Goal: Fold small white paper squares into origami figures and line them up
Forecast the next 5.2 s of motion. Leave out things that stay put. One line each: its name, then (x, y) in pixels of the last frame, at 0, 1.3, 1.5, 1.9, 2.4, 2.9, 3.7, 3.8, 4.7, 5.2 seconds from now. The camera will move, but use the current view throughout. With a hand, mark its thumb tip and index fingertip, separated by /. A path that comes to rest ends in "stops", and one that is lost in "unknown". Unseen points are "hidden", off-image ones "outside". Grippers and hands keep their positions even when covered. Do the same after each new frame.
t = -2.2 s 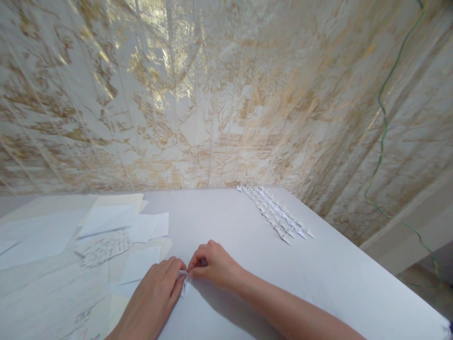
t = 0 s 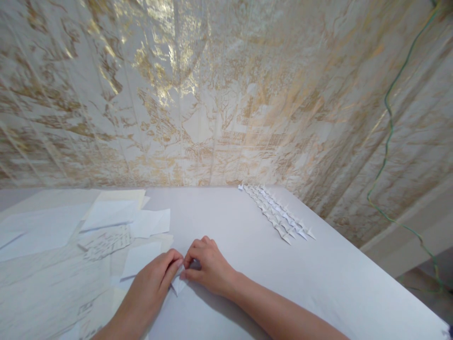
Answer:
folded white origami paper: (179, 280) (177, 267) (181, 266) stops
left hand: (184, 260)/(182, 272) (195, 261)/(190, 268) (196, 260)/(193, 268) (198, 273)/(196, 269) (196, 265)/(195, 268) (192, 258)/(192, 264) (191, 254)/(192, 268) (193, 255)/(194, 267) (197, 267)/(195, 257) (199, 266)/(196, 259)
right hand: (178, 277)/(184, 272) (180, 262)/(194, 270) (187, 257)/(200, 268) (186, 266)/(180, 259) (193, 262)/(181, 270) (185, 253)/(192, 257) (184, 247)/(194, 256) stops

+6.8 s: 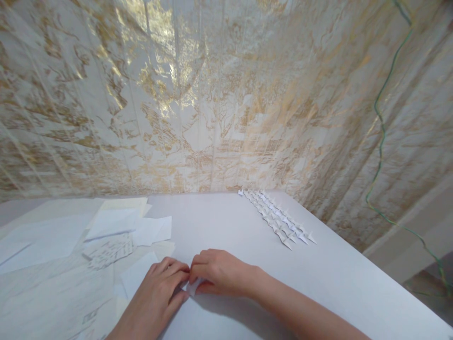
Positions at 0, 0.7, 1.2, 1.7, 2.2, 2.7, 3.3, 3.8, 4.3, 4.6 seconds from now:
folded white origami paper: (191, 288) (189, 282) (191, 283) (191, 283) (190, 284) (188, 285) (183, 265) (186, 269) (189, 262) (186, 261)
left hand: (189, 293)/(194, 286) (172, 288)/(185, 294) (186, 284)/(186, 289) (189, 274)/(187, 284) (190, 271)/(191, 283) (191, 267)/(191, 277) (199, 263)/(198, 273) (198, 271)/(198, 279) (195, 259)/(198, 277) (189, 259)/(195, 281)
right hand: (194, 292)/(192, 286) (192, 292)/(195, 288) (194, 277)/(193, 280) (195, 277)/(195, 276) (191, 282)/(192, 274) (193, 278)/(196, 274) (190, 265)/(190, 265) (191, 266)/(182, 272) (192, 261)/(184, 262) (187, 261)/(185, 259)

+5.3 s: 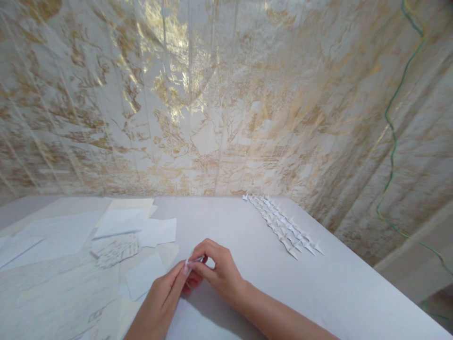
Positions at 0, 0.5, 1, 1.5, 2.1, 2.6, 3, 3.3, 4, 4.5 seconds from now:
folded white origami paper: (189, 266) (189, 268) (188, 272) (191, 272) (194, 268) (193, 269) (193, 276) (196, 269) (190, 269) (183, 287)
left hand: (193, 266)/(197, 280) (194, 266)/(195, 281) (196, 260)/(197, 278) (202, 263)/(204, 274) (203, 269)/(203, 275) (202, 269)/(207, 275) (204, 269)/(205, 280) (206, 275)/(205, 272) (200, 273)/(197, 279) (188, 279)/(185, 296)
right hand: (188, 264)/(189, 267) (190, 261)/(190, 265) (189, 257)/(193, 263) (192, 257)/(197, 263) (195, 256)/(199, 264) (188, 269)/(197, 263) (185, 266)/(200, 267) (192, 254)/(203, 261) (190, 254)/(199, 262) (182, 291)/(181, 283)

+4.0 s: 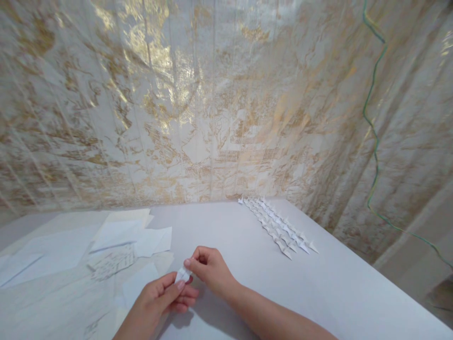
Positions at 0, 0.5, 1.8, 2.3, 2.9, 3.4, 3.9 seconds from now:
folded white origami paper: (183, 276) (175, 294) (171, 295) (171, 294) (178, 292) (175, 295) (175, 296)
left hand: (191, 279)/(191, 286) (179, 286)/(178, 304) (174, 295)/(172, 289) (177, 298)/(172, 290) (171, 299)/(168, 305) (171, 302)/(163, 306) (172, 302)/(169, 307)
right hand: (181, 261)/(192, 269) (173, 298)/(173, 290) (177, 294)/(179, 291) (175, 296)/(180, 295) (175, 301)/(181, 292) (176, 290)/(181, 295) (174, 293)/(177, 296)

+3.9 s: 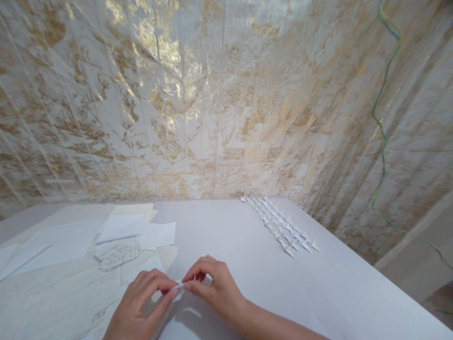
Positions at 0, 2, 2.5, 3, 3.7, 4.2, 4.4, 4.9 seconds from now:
folded white origami paper: (180, 288) (177, 286) (179, 286) (178, 291) (176, 291) (177, 286) (178, 288) (185, 277)
right hand: (180, 284)/(182, 288) (178, 286)/(180, 289) (183, 284)/(185, 287) (183, 287)/(188, 288) (182, 290)/(185, 290) (172, 294)/(185, 299) (177, 296)/(186, 299) (181, 279)/(193, 286)

